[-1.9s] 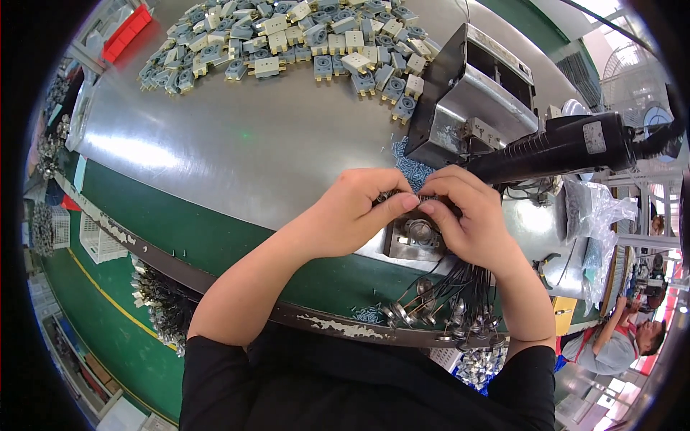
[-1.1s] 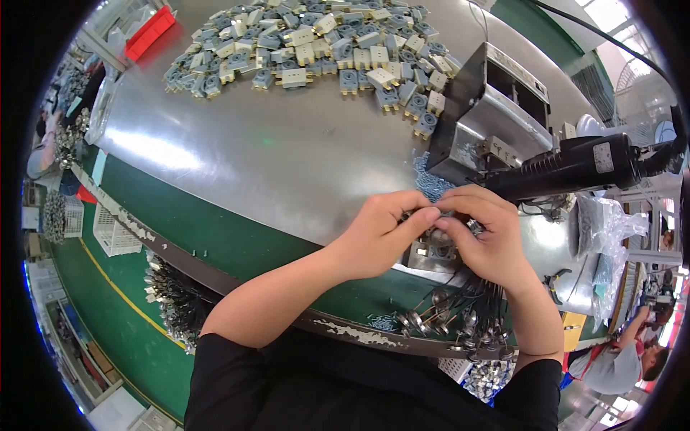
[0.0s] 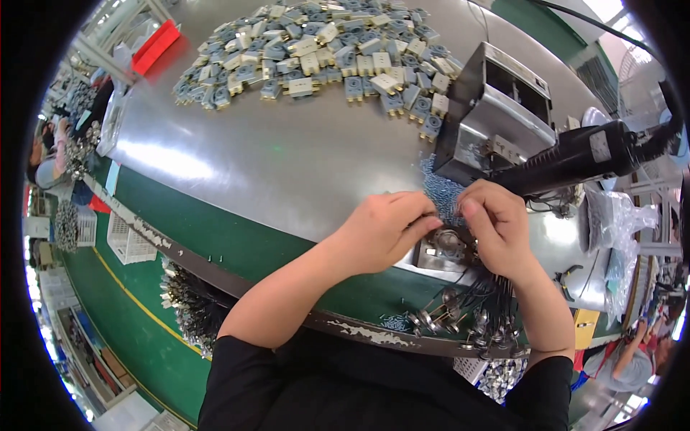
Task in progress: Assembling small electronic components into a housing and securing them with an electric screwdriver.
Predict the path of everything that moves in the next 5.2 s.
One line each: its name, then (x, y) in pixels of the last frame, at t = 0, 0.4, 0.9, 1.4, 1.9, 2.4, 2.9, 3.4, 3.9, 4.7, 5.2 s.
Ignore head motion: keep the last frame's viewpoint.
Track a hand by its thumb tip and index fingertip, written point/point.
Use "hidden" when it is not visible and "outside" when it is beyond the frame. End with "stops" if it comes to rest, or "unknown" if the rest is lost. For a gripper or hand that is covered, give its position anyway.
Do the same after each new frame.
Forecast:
round metal capsule with black cable: (446, 240) (446, 240) (446, 240) (446, 240) (446, 240) (446, 240) (446, 240) (478, 220) (532, 215) (514, 228) (472, 236)
small coil spring: (446, 213) (455, 219) (441, 214) (432, 203) (433, 201) (412, 203) (391, 205) (413, 201) hidden hidden hidden
left hand: (433, 222)/(430, 215) (421, 203)/(419, 187) (433, 207)/(438, 165) (423, 195)/(436, 175) (423, 213)/(422, 188) (407, 184)/(406, 167) (395, 169)/(419, 175) (390, 180)/(420, 186) (418, 201)/(427, 213) (441, 259)/(452, 244) (449, 270)/(464, 218)
right hand: (460, 212)/(458, 209) (454, 227)/(452, 213) (430, 222)/(427, 201) (435, 215)/(432, 199) (450, 201)/(451, 194) (454, 206)/(455, 193) (452, 229)/(447, 208) (492, 248)/(495, 241) (548, 238)/(532, 240) (526, 243)/(518, 241) (491, 248)/(487, 244)

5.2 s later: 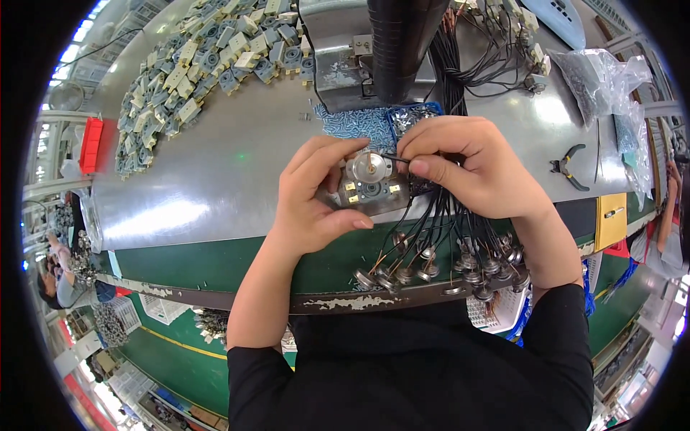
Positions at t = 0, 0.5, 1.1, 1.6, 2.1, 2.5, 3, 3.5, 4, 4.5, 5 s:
black electric screwdriver: (404, 22) (404, 22) (404, 22) (404, 22) (404, 22) (404, 22) (404, 22) (404, 22) outside outside outside
round metal capsule with black cable: (369, 166) (367, 178) (378, 187) (380, 188) (375, 187) (377, 186) (373, 186) (368, 187) (373, 186) stops
left hand: (378, 212)/(367, 146) (381, 191)/(368, 160) (386, 201)/(380, 168) (385, 204)/(382, 176) (386, 205)/(383, 172) (389, 200)/(377, 176) (388, 202)/(375, 177) (387, 199)/(378, 173) (385, 202)/(380, 177) stops
right hand: (414, 166)/(409, 164) (406, 172)/(399, 165) (413, 179)/(406, 171) (422, 166)/(404, 161) (415, 165)/(402, 159) (409, 166)/(400, 165) (403, 173)/(364, 141) (400, 165)/(357, 131) (517, 13)/outside unknown

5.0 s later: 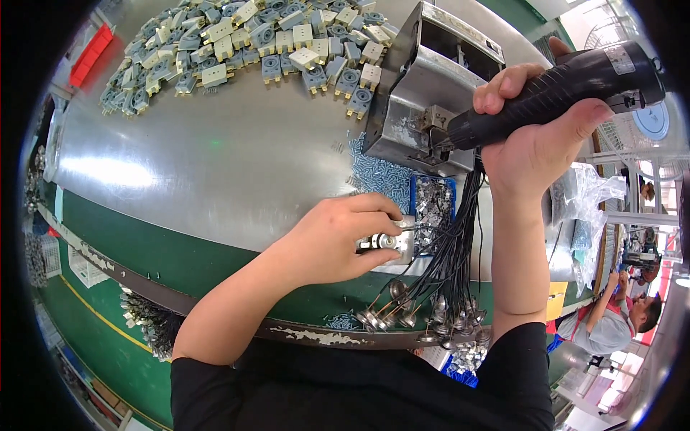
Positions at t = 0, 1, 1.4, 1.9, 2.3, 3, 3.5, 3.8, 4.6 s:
black electric screwdriver: (558, 97) (526, 235) (512, 255) (506, 264) (571, 123) (566, 105) (543, 140) (499, 217) (467, 248)
right hand: (620, 127)/(543, 42) (593, 324)/(532, 112) (564, 343)/(519, 181) (562, 348)/(525, 180) (643, 167)/(553, 50) (625, 138)/(546, 45) (634, 170)/(521, 47) (605, 307)/(501, 76) (541, 357)/(469, 178)

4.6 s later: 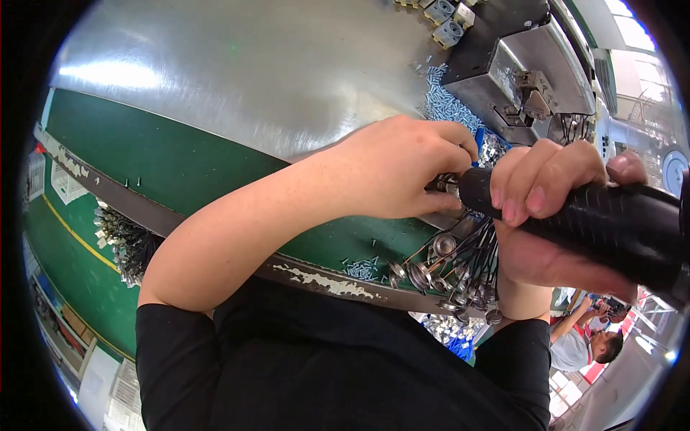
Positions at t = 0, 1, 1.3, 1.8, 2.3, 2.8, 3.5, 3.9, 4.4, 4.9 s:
black electric screwdriver: (588, 218) (626, 143) (632, 138) stops
round metal capsule with black cable: (446, 184) (451, 205) (449, 207) (460, 191) (456, 195) hidden hidden hidden (621, 307) hidden
round metal capsule with black cable: hidden hidden hidden hidden hidden hidden hidden (421, 281) (421, 281) (438, 220)
grey and cream switch housing: hidden (443, 206) (436, 207) (450, 193) (444, 197) hidden hidden hidden hidden hidden
left hand: (453, 204)/(453, 180) (445, 214)/(464, 197) (443, 219)/(457, 202) (456, 208)/(474, 188) (464, 225)/(479, 185) (420, 295)/(439, 280) (422, 307)/(441, 290) (430, 297)/(447, 276) (442, 294)/(474, 262) (461, 277)/(494, 221)
right hand: (610, 342)/(633, 154) (635, 158)/(607, 82) (584, 170)/(591, 144) (460, 219)/(475, 182) (460, 216)/(483, 191) (601, 128)/(596, 134) (512, 187)/(519, 195) (522, 183)/(524, 190) (597, 218)/(578, 182) (480, 161)/(494, 159)

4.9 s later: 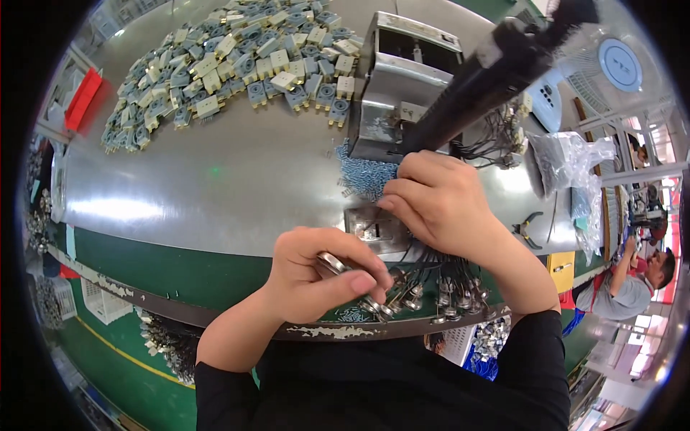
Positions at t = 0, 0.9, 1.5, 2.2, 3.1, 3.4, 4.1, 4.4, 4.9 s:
round metal capsule with black cable: (332, 264) (351, 218) (374, 251) (391, 274) (376, 266) (372, 228) (376, 258) (376, 250) (369, 232)
left hand: (367, 293)/(378, 248) (361, 234)/(364, 202) (373, 265)/(396, 238) (390, 291)/(394, 273) (351, 250)/(386, 257) (375, 231)/(385, 218) (379, 256)/(384, 268) (381, 255)/(380, 266) (377, 234)/(386, 244)
right hand: (382, 205)/(393, 197) (392, 245)/(382, 224) (396, 263)/(402, 249) (391, 274)/(417, 254) (413, 251)/(379, 245) (411, 265)/(376, 212) (406, 248)/(368, 236) (406, 241)/(381, 225) (402, 237)/(374, 216)

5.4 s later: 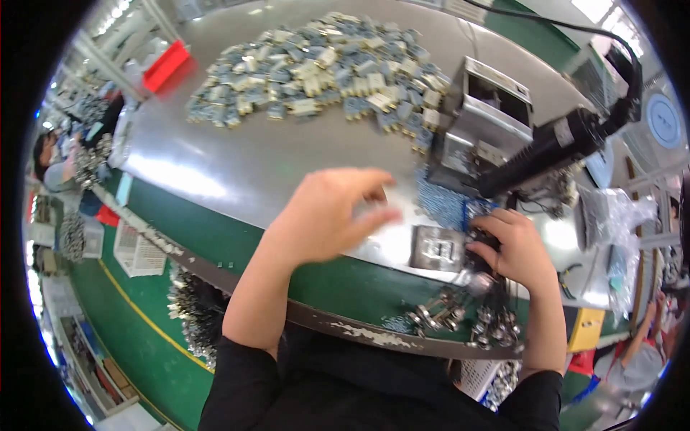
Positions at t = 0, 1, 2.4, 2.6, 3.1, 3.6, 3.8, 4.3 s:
round metal capsule with black cable: (480, 282) (436, 266) (554, 269) (557, 274) (548, 275) (548, 276) (544, 277) (523, 271)
grey and cream switch housing: hidden (329, 144) (443, 248) stops
small coil spring: (311, 122) (311, 122) (311, 122) (311, 122) (311, 122) (311, 122) (322, 118) (465, 226)
left hand: (384, 210)/(387, 170) (327, 149)/(330, 137) (437, 257)/(443, 235) (430, 261)/(437, 249) (309, 125)/(308, 113) (317, 119)/(311, 115) (318, 117)/(314, 109) (414, 208)/(428, 201)
right hand: (473, 253)/(473, 224) (477, 233)/(479, 228) (498, 227)/(507, 227) (498, 228)/(508, 228) (498, 231)/(496, 220) (499, 236)/(496, 228) (499, 240)/(496, 231) (536, 279)/(521, 271)

